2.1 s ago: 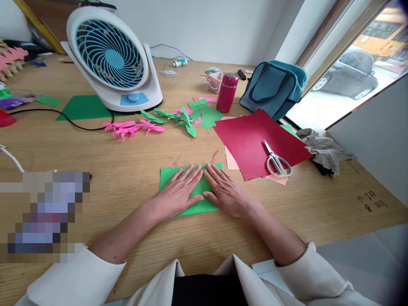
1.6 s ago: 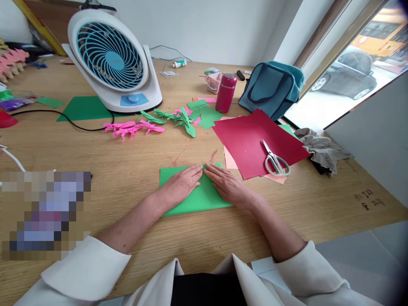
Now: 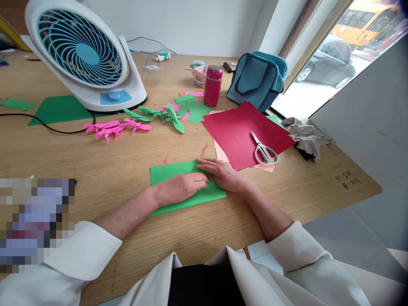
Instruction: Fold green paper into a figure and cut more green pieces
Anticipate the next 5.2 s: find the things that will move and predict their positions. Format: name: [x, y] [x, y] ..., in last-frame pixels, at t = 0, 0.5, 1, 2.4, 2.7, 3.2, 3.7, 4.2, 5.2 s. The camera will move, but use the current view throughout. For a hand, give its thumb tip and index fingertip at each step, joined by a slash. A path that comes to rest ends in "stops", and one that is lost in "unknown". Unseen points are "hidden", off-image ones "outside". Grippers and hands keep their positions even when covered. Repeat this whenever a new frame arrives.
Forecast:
left hand: [202, 188]/[208, 189] [205, 192]/[216, 186] [216, 216]/[215, 186] [219, 228]/[209, 191] [209, 233]/[195, 195] [181, 242]/[163, 205] [210, 234]/[205, 192] [222, 235]/[223, 193] [171, 246]/[170, 204]
right hand: [210, 172]/[195, 168] [210, 174]/[195, 168] [199, 175]/[192, 170] [181, 173]/[169, 177] [181, 173]/[169, 177] [182, 172]/[169, 177] [185, 170]/[170, 176] [184, 170]/[169, 176] [184, 168]/[169, 171]

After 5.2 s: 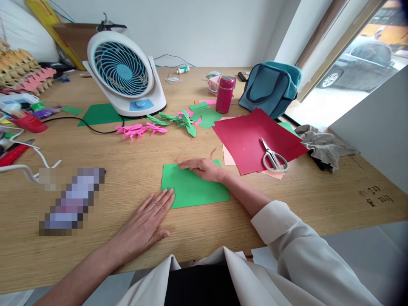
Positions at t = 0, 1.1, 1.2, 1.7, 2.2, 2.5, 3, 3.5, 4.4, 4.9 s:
folded green paper sheet: [194, 184] [195, 184] [196, 184] [195, 182] [199, 170] [204, 158] [209, 171] [206, 167] [202, 165] [201, 159]
left hand: [175, 237]/[177, 198] [187, 181]/[181, 165] [188, 182]/[181, 165] [189, 179]/[181, 165] [190, 161]/[186, 164] [193, 155]/[192, 154] [199, 160]/[199, 169] [199, 162]/[198, 164] [184, 149]/[180, 130] [189, 150]/[191, 152]
right hand: [192, 168]/[179, 169] [227, 152]/[222, 149] [226, 153]/[222, 149] [223, 156]/[219, 152] [225, 151]/[227, 143] [226, 149]/[223, 148] [221, 156]/[219, 159] [219, 156]/[216, 156] [216, 159]/[216, 157] [218, 156]/[220, 156]

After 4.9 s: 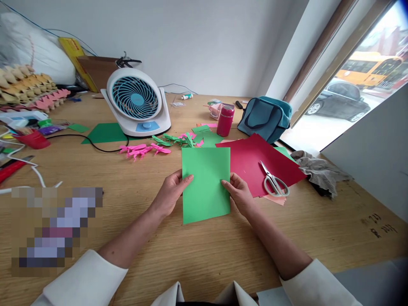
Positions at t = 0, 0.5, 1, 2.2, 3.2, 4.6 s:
folded green paper sheet: [206, 184] [201, 182] [204, 174] [171, 160] [167, 159] [170, 161]
white-handled scissors: [272, 180] [272, 180] [272, 180] [241, 171] [215, 208] [219, 202]
left hand: [195, 175]/[196, 176] [200, 181]/[198, 176] [202, 184]/[201, 180] [167, 165]/[169, 161] [165, 164]/[166, 160] [169, 166]/[168, 162]
right hand: [222, 181]/[224, 180] [216, 187]/[215, 182] [215, 186]/[213, 181] [242, 174]/[241, 176] [218, 203]/[211, 224] [218, 197]/[213, 212]

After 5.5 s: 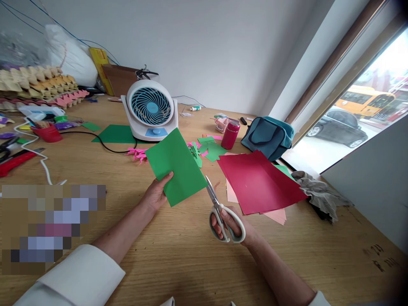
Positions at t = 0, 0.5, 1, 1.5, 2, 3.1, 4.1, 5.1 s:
folded green paper sheet: [176, 167] [182, 171] [182, 170] [187, 175] [187, 174] [189, 177] [196, 205] [202, 195]
white-handled scissors: [222, 214] [222, 212] [221, 212] [223, 212] [223, 211] [227, 208] [231, 198] [228, 201]
left hand: [176, 172]/[175, 168] [180, 176]/[181, 172] [180, 176]/[180, 172] [185, 180]/[185, 175] [184, 180]/[185, 175] [187, 182]/[186, 177] [190, 182]/[182, 164] [201, 194]/[199, 189]
right hand: [219, 211]/[213, 225] [220, 208]/[212, 222] [218, 209]/[213, 223] [220, 206]/[212, 220] [221, 206]/[214, 222] [226, 202]/[218, 218] [217, 204]/[221, 201] [217, 203]/[224, 200]

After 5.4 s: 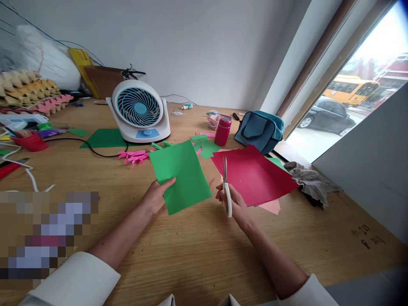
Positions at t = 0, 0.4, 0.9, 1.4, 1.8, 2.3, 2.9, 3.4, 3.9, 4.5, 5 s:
folded green paper sheet: [180, 177] [168, 171] [165, 169] [163, 169] [166, 170] [169, 172] [168, 172] [170, 172] [172, 175] [172, 174] [177, 177]
white-handled scissors: [227, 190] [219, 206] [216, 209] [216, 209] [216, 209] [217, 206] [217, 207] [216, 207] [216, 205] stops
left hand: [179, 178]/[178, 174] [167, 174]/[166, 169] [163, 173]/[163, 167] [160, 172]/[162, 167] [163, 173]/[164, 167] [166, 175]/[167, 170] [166, 174]/[165, 170] [169, 176]/[167, 171] [172, 177]/[170, 172] [172, 178]/[170, 172] [175, 180]/[175, 174]
right hand: [219, 190]/[217, 191] [225, 201]/[210, 221] [220, 203]/[206, 224] [219, 204]/[205, 225] [219, 203]/[206, 222] [219, 200]/[207, 218] [217, 200]/[210, 218] [215, 203]/[207, 219] [216, 198]/[208, 216] [214, 200]/[207, 217] [217, 197]/[208, 214]

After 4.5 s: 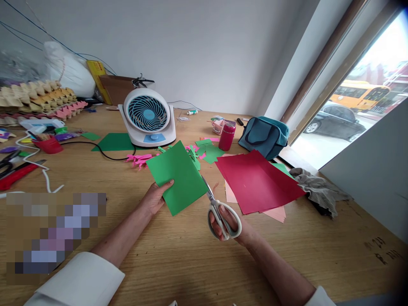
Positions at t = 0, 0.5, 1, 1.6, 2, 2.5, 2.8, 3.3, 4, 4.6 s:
folded green paper sheet: [177, 178] [182, 181] [183, 181] [185, 183] [186, 184] [188, 186] [187, 186] [187, 187] [185, 184] [193, 190]
white-handled scissors: [219, 211] [221, 209] [221, 209] [222, 208] [221, 208] [222, 207] [222, 208] [225, 206] [258, 186] [263, 191]
left hand: [177, 181]/[175, 176] [180, 183]/[180, 178] [181, 184]/[181, 178] [183, 186]/[183, 180] [184, 187]/[184, 180] [186, 189]/[186, 181] [186, 189]/[185, 182] [186, 189]/[185, 182] [184, 186]/[183, 179] [189, 193]/[189, 184]
right hand: [219, 204]/[212, 222] [221, 202]/[212, 219] [219, 204]/[212, 220] [221, 202]/[213, 218] [222, 201]/[211, 216] [222, 201]/[211, 216] [222, 201]/[212, 217] [227, 200]/[215, 214] [256, 190]/[260, 190] [219, 198]/[220, 211]

